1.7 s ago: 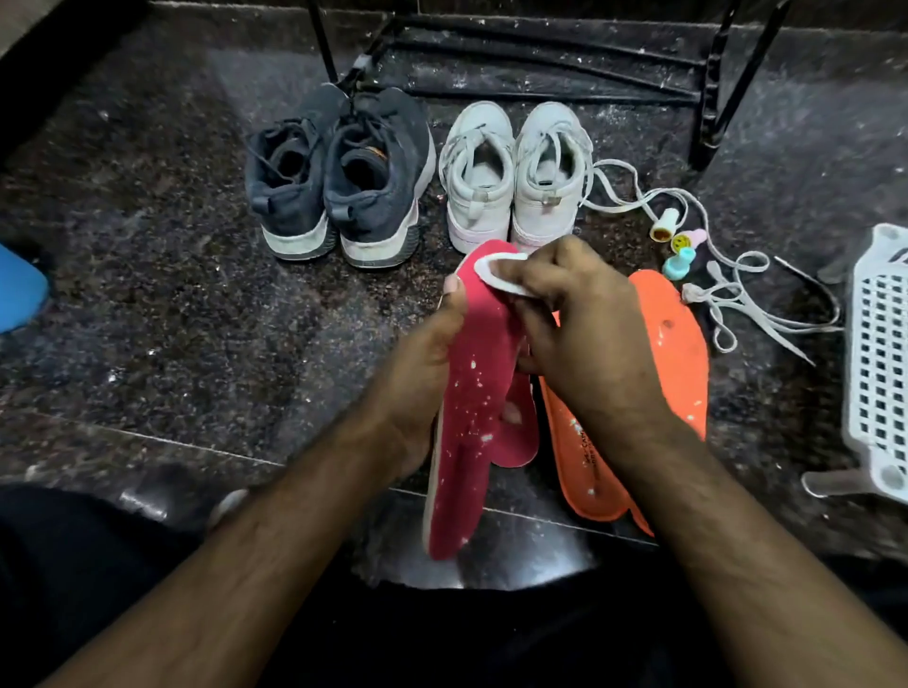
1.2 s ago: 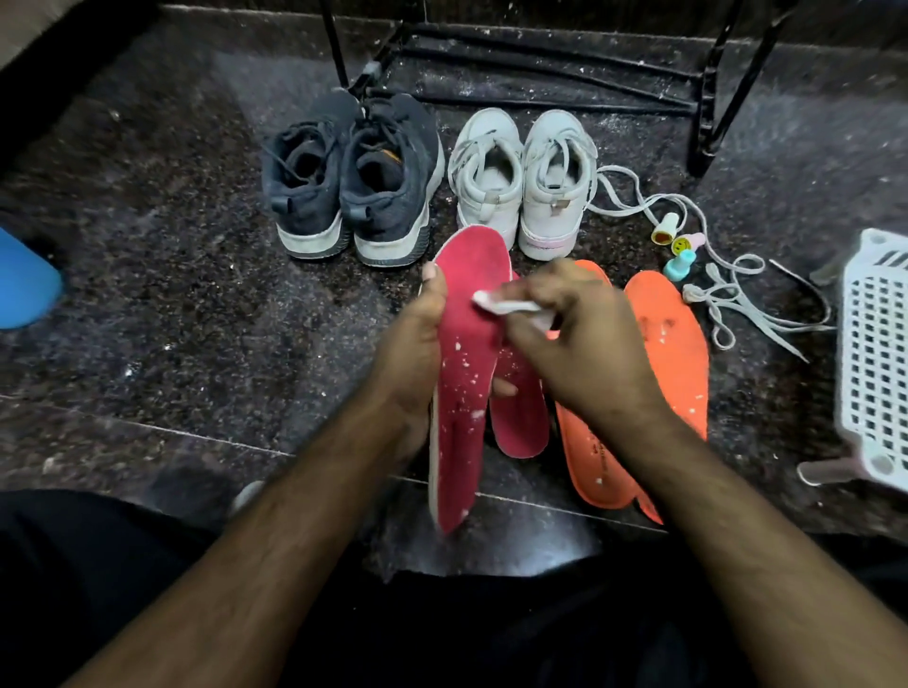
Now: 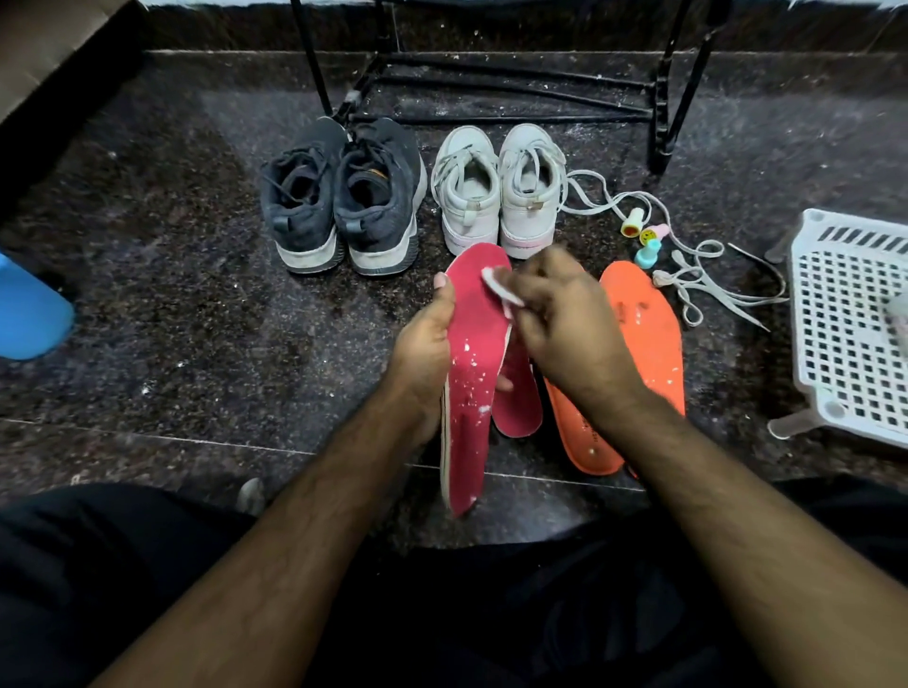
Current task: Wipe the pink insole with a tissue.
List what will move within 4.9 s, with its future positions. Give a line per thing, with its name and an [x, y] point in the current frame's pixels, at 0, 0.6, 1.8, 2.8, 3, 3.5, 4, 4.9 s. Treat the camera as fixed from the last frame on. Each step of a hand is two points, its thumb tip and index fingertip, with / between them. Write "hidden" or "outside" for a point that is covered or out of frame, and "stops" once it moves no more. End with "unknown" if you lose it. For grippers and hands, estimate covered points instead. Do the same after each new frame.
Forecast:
pink insole: [474, 372] [454, 356] [472, 379] stops
white tissue: [501, 288] [463, 306] [468, 299] [509, 275] [480, 298] [472, 299] [454, 345] [504, 291]
left hand: [452, 280]/[499, 311] [415, 272]/[461, 285] [452, 280]/[513, 310] [470, 290]/[506, 317] [462, 290]/[514, 314] [450, 283]/[520, 306] [451, 288]/[513, 309] [467, 298]/[510, 305]
right hand: [510, 291]/[491, 278] [474, 348]/[459, 309] [482, 322]/[468, 319] [505, 297]/[497, 282] [481, 328]/[475, 307] [479, 324]/[468, 308] [458, 352]/[438, 349] [495, 304]/[488, 270]

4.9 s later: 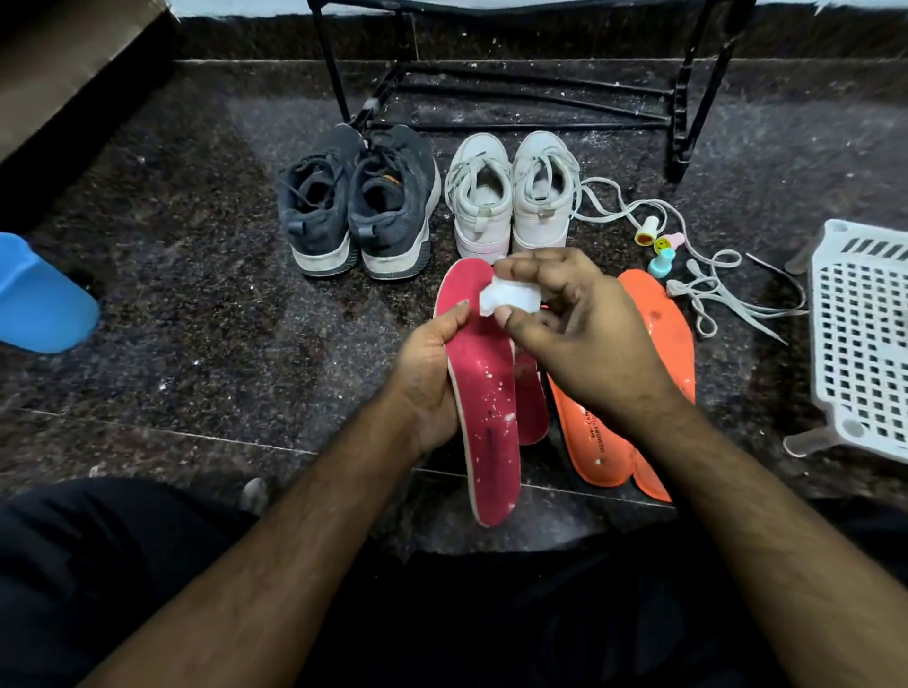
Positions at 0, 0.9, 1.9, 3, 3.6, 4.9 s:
pink insole: [484, 386] [478, 383] [495, 400] [487, 408] [496, 405] [478, 400]
white tissue: [509, 298] [455, 325] [508, 305] [501, 359] [535, 287] [484, 341]
left hand: [474, 304]/[517, 312] [456, 294]/[518, 324] [487, 297]/[541, 337] [484, 292]/[555, 341] [488, 296]/[549, 336] [467, 285]/[538, 344]
right hand: [500, 311]/[494, 277] [474, 346]/[454, 333] [514, 307]/[508, 302] [499, 372]/[486, 357] [535, 306]/[526, 284] [487, 360]/[481, 343]

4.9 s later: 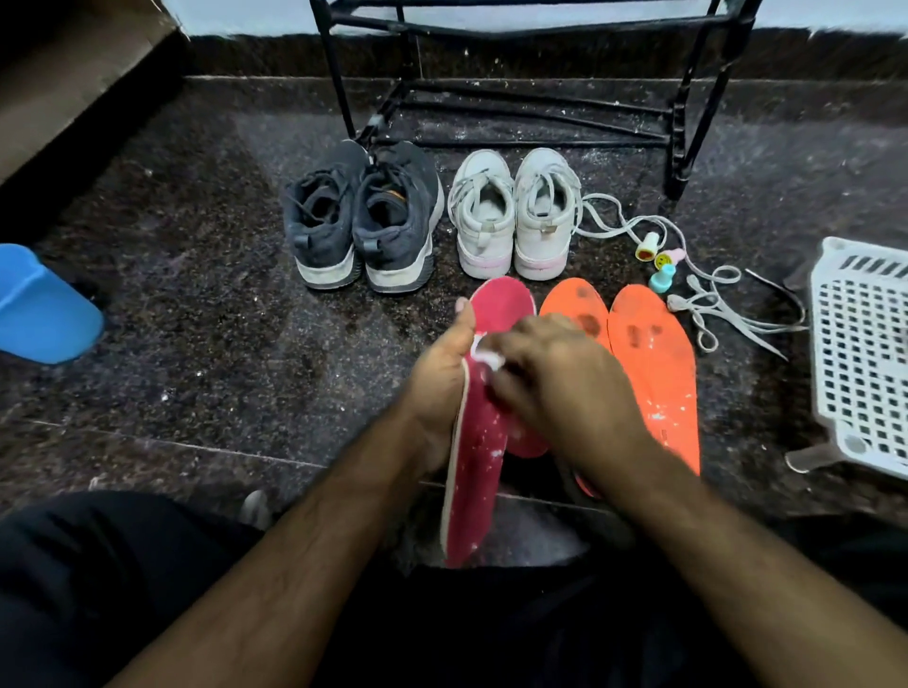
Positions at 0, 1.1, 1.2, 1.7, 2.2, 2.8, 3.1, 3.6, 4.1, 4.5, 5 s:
pink insole: [481, 414] [488, 419] [499, 419] [495, 409] [487, 408] [494, 406] [476, 380] [463, 348] [477, 338] [491, 339] [500, 349]
white tissue: [488, 356] [486, 365] [515, 300] [516, 304] [499, 333] [515, 340] [539, 331] [497, 347] [552, 299] [512, 316] [516, 318]
left hand: [471, 301]/[541, 359] [472, 299]/[551, 349] [488, 306]/[562, 362] [464, 295]/[545, 336] [482, 311]/[536, 356] [478, 299]/[541, 348] [449, 284]/[517, 317] [448, 278]/[508, 315] [465, 289]/[522, 328] [473, 288]/[541, 313] [486, 296]/[551, 321]
right hand: [491, 375]/[484, 357] [484, 379]/[480, 366] [520, 317]/[517, 300] [520, 313]/[515, 297] [508, 356]/[503, 342] [525, 355]/[521, 345] [528, 334]/[535, 330] [481, 356]/[486, 350] [549, 309]/[544, 287] [526, 300]/[522, 292] [515, 328]/[519, 294]

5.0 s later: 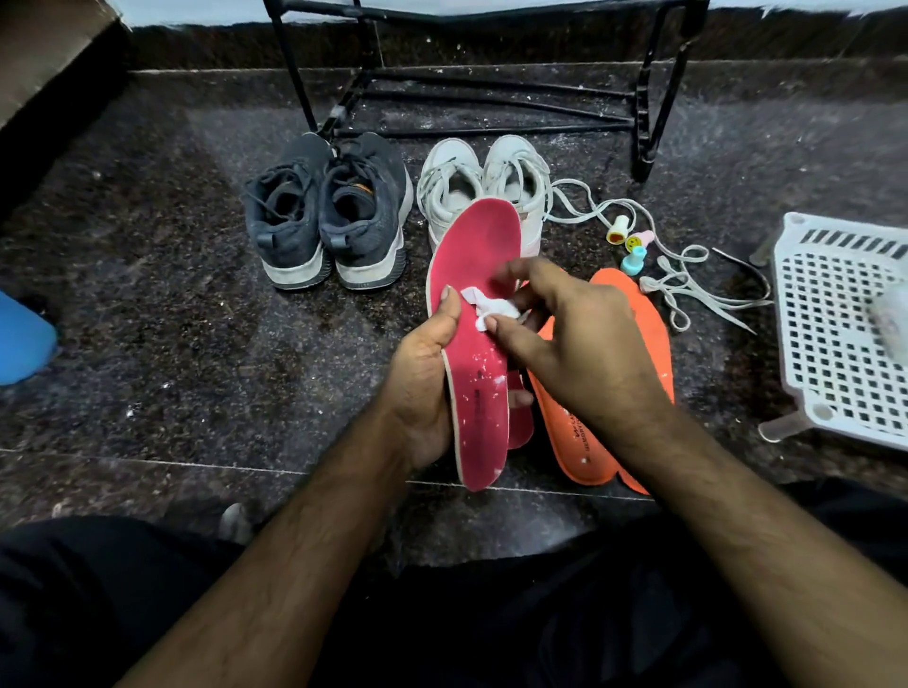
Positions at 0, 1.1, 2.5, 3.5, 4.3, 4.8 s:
pink insole: [477, 340] [482, 349] [474, 357] [486, 362] [491, 367] [500, 369]
white tissue: [491, 308] [507, 329] [480, 330] [508, 296] [513, 304] [539, 266]
left hand: [459, 287]/[527, 309] [477, 298]/[534, 327] [463, 297]/[531, 328] [476, 306]/[537, 330] [471, 305]/[541, 348] [480, 309]/[562, 362]
right hand: [490, 318]/[492, 284] [499, 340]/[499, 330] [484, 342]/[480, 333] [511, 300]/[513, 293] [516, 305]/[518, 293] [539, 275]/[538, 258]

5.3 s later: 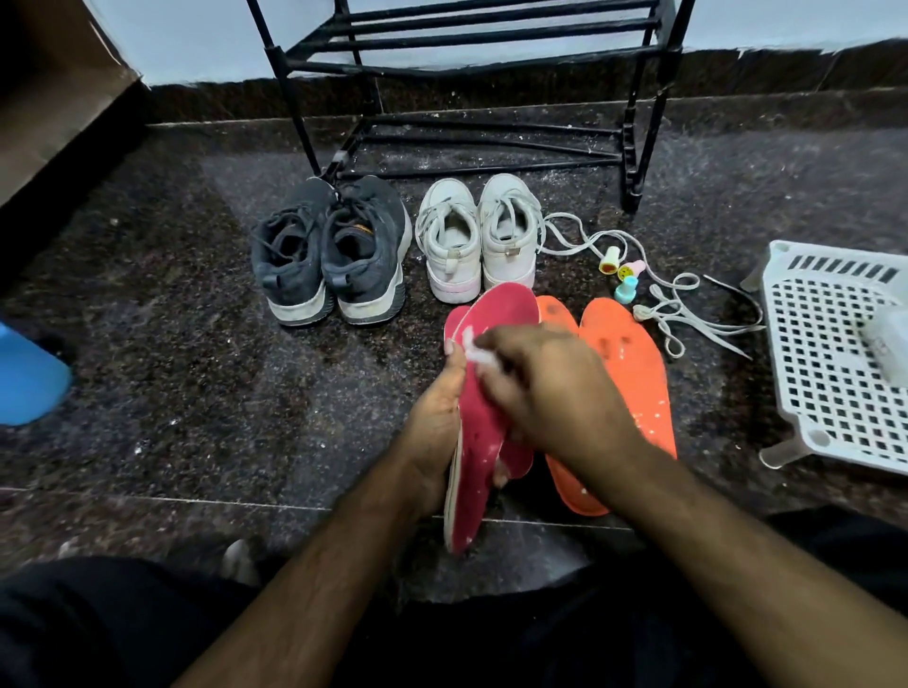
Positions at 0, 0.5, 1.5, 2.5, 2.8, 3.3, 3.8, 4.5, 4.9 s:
pink insole: [482, 406] [477, 399] [486, 403] [475, 396] [467, 394] [472, 391] [478, 394] stops
white tissue: [480, 352] [479, 367] [511, 315] [478, 356] [463, 385] [479, 389] [519, 323] [507, 323] [506, 334]
left hand: [465, 341]/[542, 388] [453, 337]/[526, 383] [474, 345]/[537, 397] [454, 337]/[523, 372] [453, 340]/[511, 394] [449, 334]/[513, 381] [455, 334]/[512, 367] [457, 335]/[527, 368] [452, 331]/[521, 362]
right hand: [481, 367]/[476, 352] [487, 389]/[488, 383] [506, 317]/[513, 304] [474, 361]/[477, 354] [455, 403]/[464, 391] [472, 397]/[476, 387] [520, 323]/[537, 329] [505, 324]/[505, 316] [501, 337]/[503, 330]

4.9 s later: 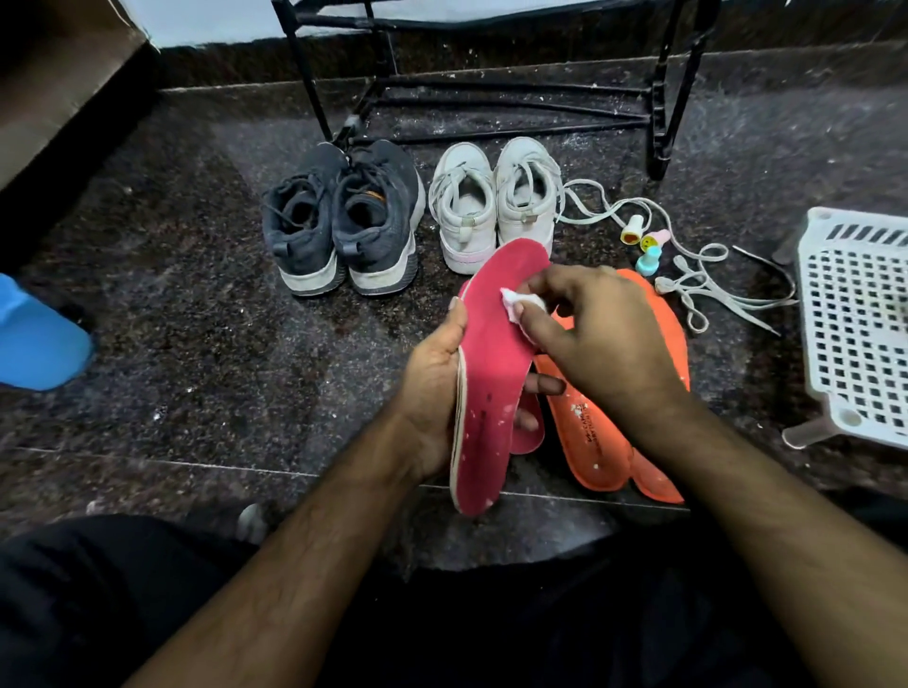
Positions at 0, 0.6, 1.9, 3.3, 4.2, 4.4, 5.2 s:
pink insole: [494, 369] [481, 354] [468, 294] [470, 298] [461, 302] [451, 305] [440, 296]
white tissue: [521, 304] [488, 348] [463, 377] [457, 362] [477, 325] [481, 379] [463, 359]
left hand: [464, 299]/[536, 333] [441, 301]/[530, 330] [443, 302]/[524, 316] [444, 306]/[510, 332] [469, 320]/[486, 319] [459, 319]/[483, 324] [443, 321]/[461, 329]
right hand: [515, 306]/[517, 299] [478, 350]/[483, 353] [464, 376]/[451, 364] [478, 395]/[452, 381] [499, 354]/[476, 343] [506, 388]/[485, 385] [485, 383]/[463, 381]

